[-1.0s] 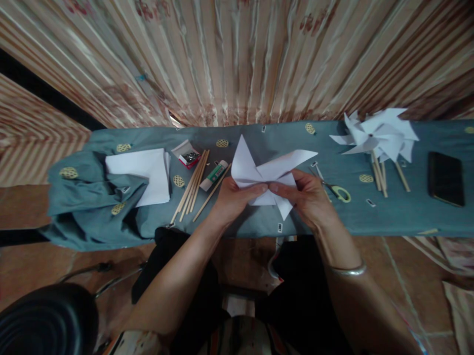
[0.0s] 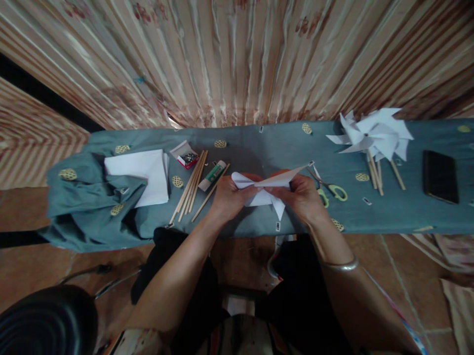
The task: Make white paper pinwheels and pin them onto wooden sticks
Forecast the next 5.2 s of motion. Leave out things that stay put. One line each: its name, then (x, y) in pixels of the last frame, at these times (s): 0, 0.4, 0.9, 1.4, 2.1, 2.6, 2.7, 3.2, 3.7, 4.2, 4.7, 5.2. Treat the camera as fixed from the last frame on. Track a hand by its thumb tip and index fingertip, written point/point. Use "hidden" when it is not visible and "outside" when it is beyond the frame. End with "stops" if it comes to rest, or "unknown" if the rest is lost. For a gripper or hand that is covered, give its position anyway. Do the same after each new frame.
white paper pinwheel: (262, 186) (262, 187) (260, 181) (264, 186) (274, 199) (257, 225) (258, 228) (270, 222) (287, 207) (302, 186) (287, 211) (285, 221)
wooden stick: (209, 196) (209, 196) (209, 196) (209, 196) (217, 176) (221, 179) (221, 180) (241, 193) (233, 185) (222, 169) (238, 196) (257, 184)
left hand: (267, 186)/(260, 184) (265, 186)/(260, 185) (263, 186)/(259, 185) (264, 194)/(262, 191) (223, 187)/(228, 183) (216, 191)/(222, 184) (215, 190)/(220, 187) (241, 195)/(242, 193) (240, 174)/(235, 170) (230, 171)/(224, 168) (244, 198)/(241, 196) (255, 192)/(256, 185)
right hand: (263, 189)/(267, 183) (263, 190)/(267, 183) (261, 189)/(263, 182) (263, 192)/(266, 189) (277, 204)/(278, 198) (263, 230)/(263, 228) (266, 234)/(264, 232) (281, 222)/(274, 225) (303, 209)/(292, 209) (316, 195)/(312, 191) (305, 212)/(293, 214) (295, 220)/(285, 217)

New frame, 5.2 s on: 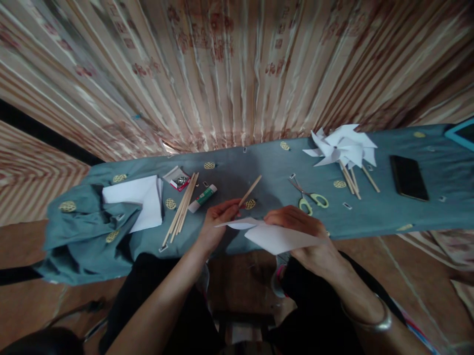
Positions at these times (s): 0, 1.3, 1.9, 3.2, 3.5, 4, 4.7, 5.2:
white paper pinwheel: (265, 233) (270, 225) (277, 214) (273, 202) (269, 206) (258, 211) (244, 225) (244, 227)
wooden stick: (241, 201) (264, 207) (259, 223) hidden hidden (228, 278) (234, 288) (234, 290)
left hand: (241, 208)/(242, 202) (253, 217)/(255, 218) (254, 220)/(249, 231) (249, 219)/(254, 216) (246, 222)/(250, 219) (250, 243)/(251, 234) (246, 254)/(243, 250) (248, 256)/(247, 268)
right hand: (274, 231)/(265, 230) (288, 226)/(278, 216) (292, 218)/(286, 210) (277, 206)/(279, 200) (271, 209)/(271, 203) (259, 215)/(258, 208) (247, 225)/(254, 219) (247, 227)/(253, 220)

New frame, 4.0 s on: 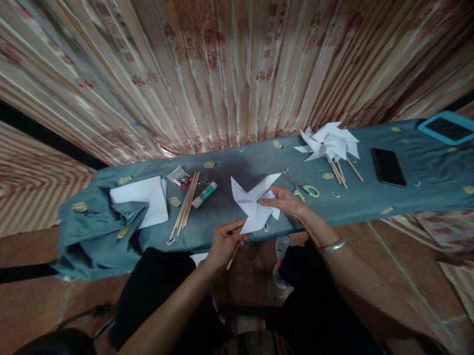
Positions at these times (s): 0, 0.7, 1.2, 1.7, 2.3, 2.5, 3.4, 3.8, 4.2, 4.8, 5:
white paper pinwheel: (256, 201) (243, 216) (244, 218) (244, 218) (245, 218) (244, 218) (246, 217) (247, 218) (247, 218) (241, 214) (244, 212)
wooden stick: (232, 258) (240, 267) (242, 269) (241, 269) (243, 270) (242, 272) hidden hidden hidden (245, 255) (247, 259)
left hand: (250, 230)/(250, 222) (247, 242)/(244, 238) (249, 242)/(248, 254) (244, 245)/(250, 251) (250, 242)/(248, 250) (249, 242)/(248, 251) (245, 249)/(259, 255) (244, 249)/(261, 255) (244, 247)/(262, 254) (247, 248)/(257, 252) (250, 248)/(258, 250)
right hand: (256, 204)/(256, 199) (247, 217)/(253, 211) (246, 218)/(252, 212) (247, 216)/(253, 214) (246, 217)/(252, 211) (246, 219)/(251, 211) (247, 218)/(253, 214) (249, 217)/(253, 214) (247, 218)/(252, 214) (243, 215)/(252, 212) (241, 210)/(253, 211)

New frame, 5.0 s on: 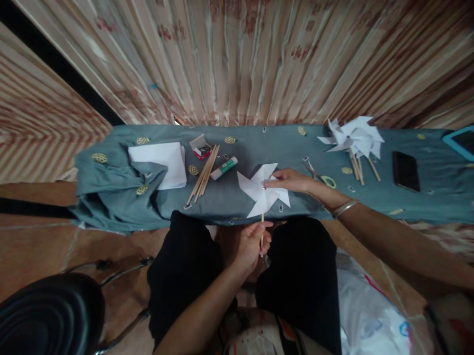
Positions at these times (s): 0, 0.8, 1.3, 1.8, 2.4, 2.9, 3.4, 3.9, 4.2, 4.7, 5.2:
white paper pinwheel: (263, 187) (287, 103) (282, 109) (289, 119) (289, 124) (290, 121) (286, 123) (290, 129) (285, 123) (286, 122) (297, 135)
wooden stick: (262, 230) (282, 165) (279, 162) (278, 170) (277, 169) (277, 166) (275, 170) (276, 173) (274, 168) (274, 171) (278, 180)
left hand: (268, 219)/(272, 225) (296, 151)/(288, 154) (288, 154)/(281, 154) (286, 169)/(278, 166) (283, 171)/(277, 168) (283, 169)/(277, 166) (282, 170)/(275, 167) (284, 174)/(278, 171) (281, 170)/(274, 166) (281, 169)/(274, 166) (286, 179)/(279, 176)
right hand: (261, 186)/(268, 190) (305, 158)/(286, 173) (276, 169)/(273, 179) (315, 147)/(310, 146) (308, 145)/(305, 149) (300, 148)/(293, 157) (318, 141)/(308, 153) (313, 142)/(310, 145) (305, 145)/(302, 150) (288, 154)/(283, 162) (317, 141)/(315, 139)

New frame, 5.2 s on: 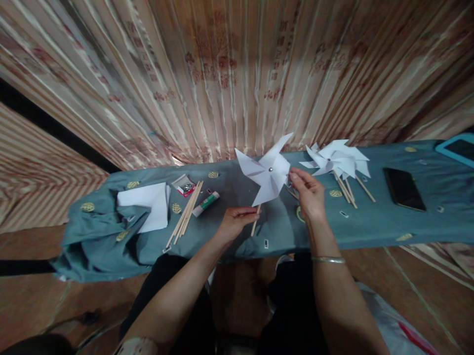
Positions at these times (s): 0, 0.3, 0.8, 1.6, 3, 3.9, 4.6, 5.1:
white paper pinwheel: (270, 170) (262, 165) (258, 162) (259, 164) (255, 162) (266, 170) (257, 164) (256, 164)
wooden stick: (257, 216) (254, 208) (253, 203) (252, 210) (251, 203) (253, 216) (249, 206) (249, 204)
left hand: (263, 216)/(260, 211) (260, 210)/(256, 206) (257, 207)/(254, 203) (258, 209)/(254, 204) (256, 206)/(252, 202) (260, 216)/(257, 210) (255, 209)/(250, 205) (254, 209)/(250, 204)
right hand: (290, 174)/(291, 171) (284, 178)/(288, 176) (273, 183)/(277, 181) (289, 174)/(285, 182) (266, 187)/(268, 193) (286, 176)/(288, 174) (272, 184)/(276, 181) (260, 189)/(267, 193)

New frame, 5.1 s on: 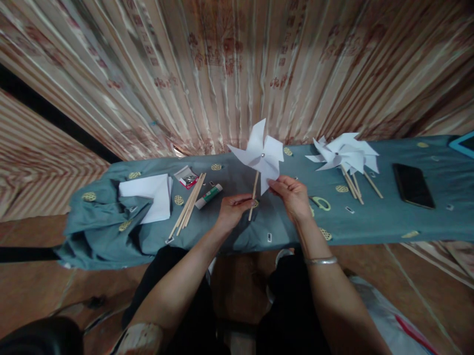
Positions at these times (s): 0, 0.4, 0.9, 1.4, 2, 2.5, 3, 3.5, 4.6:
white paper pinwheel: (262, 156) (263, 155) (268, 162) (263, 157) (260, 156) (263, 157) (270, 165) (265, 161) (261, 158)
wooden stick: (253, 197) (253, 201) (254, 206) (253, 200) (252, 196) (252, 203) (255, 211) (253, 205) (253, 200)
left hand: (259, 202)/(254, 197) (260, 203)/(255, 198) (262, 208)/(258, 203) (258, 203)/(254, 199) (256, 202)/(253, 197) (258, 203)/(256, 198) (261, 212)/(258, 206) (259, 208)/(255, 203) (259, 204)/(255, 200)
right hand: (266, 182)/(272, 186) (278, 176)/(276, 185) (292, 171)/(295, 171) (281, 176)/(281, 180) (266, 182)/(269, 192) (275, 178)/(273, 189) (291, 172)/(291, 170) (287, 175)/(288, 178) (270, 183)/(271, 189)

